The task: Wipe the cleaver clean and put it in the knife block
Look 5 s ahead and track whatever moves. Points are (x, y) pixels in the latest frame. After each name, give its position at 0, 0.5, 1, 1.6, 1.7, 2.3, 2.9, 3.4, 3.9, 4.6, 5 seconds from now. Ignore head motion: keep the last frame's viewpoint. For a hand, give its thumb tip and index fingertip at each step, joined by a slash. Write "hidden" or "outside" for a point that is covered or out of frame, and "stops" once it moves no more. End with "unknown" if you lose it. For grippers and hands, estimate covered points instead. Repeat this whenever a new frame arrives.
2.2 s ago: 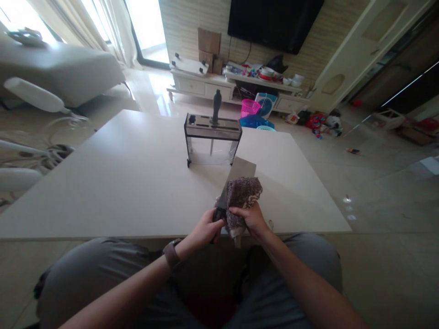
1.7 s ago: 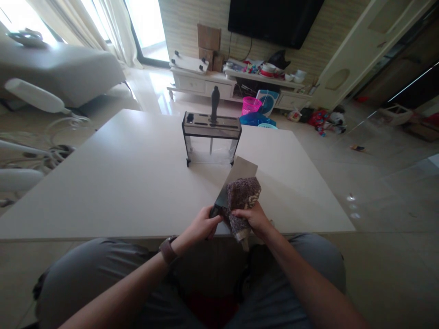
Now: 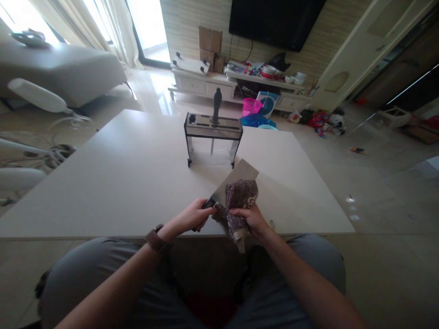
steel cleaver with black handle: (226, 185) (230, 188) (230, 188) (228, 188) (228, 188) (228, 188) (230, 188) (233, 190) (240, 202) stops
brown patterned cloth: (240, 201) (243, 200) (243, 200) (243, 200) (243, 200) (243, 200) (250, 195) (249, 196) (276, 186) (274, 187) (271, 189)
left hand: (218, 210)/(212, 213) (228, 218)/(225, 219) (226, 216)/(222, 219) (225, 216)/(222, 219) (225, 216)/(222, 219) (225, 216)/(221, 219) (224, 212)/(217, 216) (228, 218)/(223, 218) (225, 225)/(219, 224) stops
right hand: (229, 212)/(231, 200) (232, 206)/(235, 200) (232, 207)/(234, 200) (232, 207)/(233, 199) (232, 207)/(233, 199) (232, 207)/(234, 200) (240, 199)/(243, 193) (239, 200)/(241, 195) (265, 186)/(268, 183) (264, 188)/(267, 184) (261, 189)/(263, 186)

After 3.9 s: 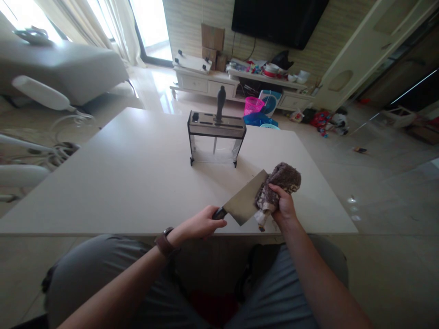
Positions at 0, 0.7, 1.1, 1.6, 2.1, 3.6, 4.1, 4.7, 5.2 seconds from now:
steel cleaver with black handle: (242, 201) (240, 203) (239, 203) (239, 203) (239, 204) (234, 193) (231, 188) (234, 192) (233, 193)
brown patterned cloth: (279, 186) (277, 187) (273, 188) (271, 188) (271, 188) (252, 195) (245, 199) (254, 194) (253, 195)
right hand: (268, 186)/(271, 182) (267, 187)/(270, 183) (263, 188)/(265, 185) (261, 189)/(263, 185) (261, 189)/(263, 185) (243, 198)/(245, 194) (233, 207)/(235, 198) (245, 198)/(247, 191) (243, 200)/(246, 193)

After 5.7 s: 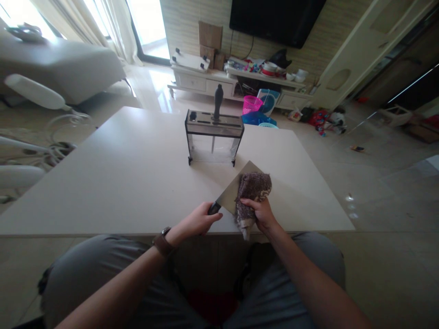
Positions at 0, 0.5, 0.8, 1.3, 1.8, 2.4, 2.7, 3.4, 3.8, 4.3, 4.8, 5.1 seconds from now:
steel cleaver with black handle: (230, 192) (231, 190) (235, 196) (240, 196) (237, 197) (241, 194) (234, 179) (241, 191) (244, 187) (233, 172) (238, 188) (235, 184)
brown patterned cloth: (252, 194) (257, 190) (263, 188) (279, 183) (266, 188) (300, 178) (266, 186) (272, 186) (269, 185) (258, 189) (257, 193) (248, 195)
left hand: (223, 216)/(216, 217) (223, 213)/(215, 215) (225, 217)/(217, 218) (227, 218)/(220, 219) (226, 219)/(218, 219) (224, 214)/(215, 217) (222, 205)/(211, 213) (222, 205)/(228, 221) (225, 207)/(220, 216) (220, 204)/(215, 204) (235, 226)/(231, 227) (229, 226)/(232, 223)
right hand: (240, 200)/(243, 191) (247, 200)/(250, 191) (253, 192)/(257, 186) (267, 185)/(272, 181) (255, 190)/(260, 186) (286, 178)/(291, 176) (256, 188)/(259, 184) (263, 187)/(264, 184) (259, 187)/(262, 182) (252, 194)/(253, 190) (247, 196)/(251, 193) (235, 202)/(240, 196)

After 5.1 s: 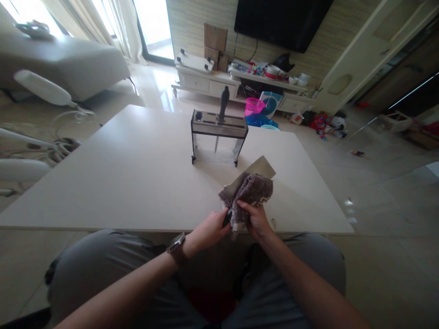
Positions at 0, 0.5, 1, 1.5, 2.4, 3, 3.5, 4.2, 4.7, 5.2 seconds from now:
steel cleaver with black handle: (238, 184) (234, 184) (236, 184) (239, 182) (241, 186) (240, 189) (249, 195) (244, 196) stops
brown patterned cloth: (250, 195) (250, 194) (249, 196) (251, 196) (272, 185) (257, 192) (288, 182) (283, 182) stops
left hand: (231, 225)/(233, 221) (232, 219)/(227, 223) (234, 230)/(237, 223) (233, 230)/(236, 223) (222, 220)/(222, 220) (233, 228)/(234, 224) (230, 230)/(232, 227) (224, 230)/(227, 229) stops
right hand: (238, 201)/(243, 195) (237, 202)/(241, 194) (242, 202)/(241, 198) (238, 206)/(240, 198) (257, 191)/(261, 185) (245, 198)/(248, 192) (276, 183)/(278, 179) (272, 184)/(276, 181) (269, 185)/(274, 182) (268, 185)/(274, 182)

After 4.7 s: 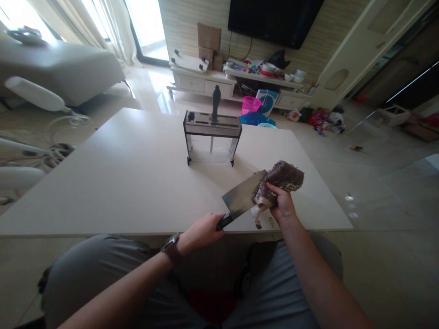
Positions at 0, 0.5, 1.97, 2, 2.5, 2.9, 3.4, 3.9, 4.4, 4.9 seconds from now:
steel cleaver with black handle: (240, 197) (239, 198) (238, 193) (239, 193) (244, 197) (242, 198) (241, 198) (237, 196) (233, 194) (230, 191)
brown patterned cloth: (279, 182) (277, 181) (261, 188) (263, 187) (283, 181) (281, 182) (278, 183) (268, 186) (253, 191) (244, 197)
right hand: (265, 184)/(270, 180) (264, 184)/(270, 180) (252, 191)/(254, 187) (253, 190)/(255, 186) (272, 182)/(274, 178) (271, 182)/(272, 179) (266, 183)/(268, 181) (259, 186)/(260, 184) (244, 193)/(246, 190) (231, 204)/(236, 197)

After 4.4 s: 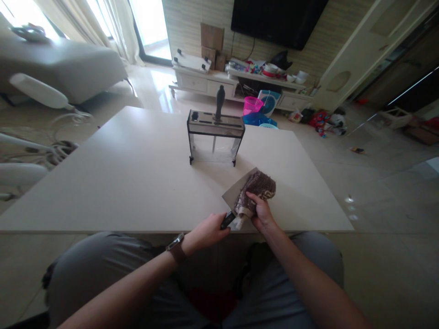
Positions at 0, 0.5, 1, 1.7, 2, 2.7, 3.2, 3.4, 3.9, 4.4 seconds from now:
steel cleaver with black handle: (235, 194) (231, 191) (231, 189) (229, 190) (231, 188) stops
brown patterned cloth: (255, 191) (246, 197) (244, 196) (242, 197) (246, 194) (248, 193) (244, 195) (244, 196) (246, 194) (242, 197)
left hand: (229, 229)/(228, 228) (229, 229)/(230, 225) (229, 227)/(231, 222) (230, 230)/(232, 222) (231, 225)/(232, 222) (230, 223)/(230, 222) (229, 227)/(232, 220) (230, 227)/(232, 221) (225, 219)/(225, 218) (228, 227)/(232, 220)
right hand: (246, 193)/(248, 190) (233, 204)/(238, 197) (232, 205)/(235, 197) (230, 205)/(234, 198) (234, 202)/(237, 196) (237, 199)/(241, 194) (232, 203)/(236, 196) (231, 204)/(236, 196) (233, 204)/(238, 193) (230, 204)/(234, 198)

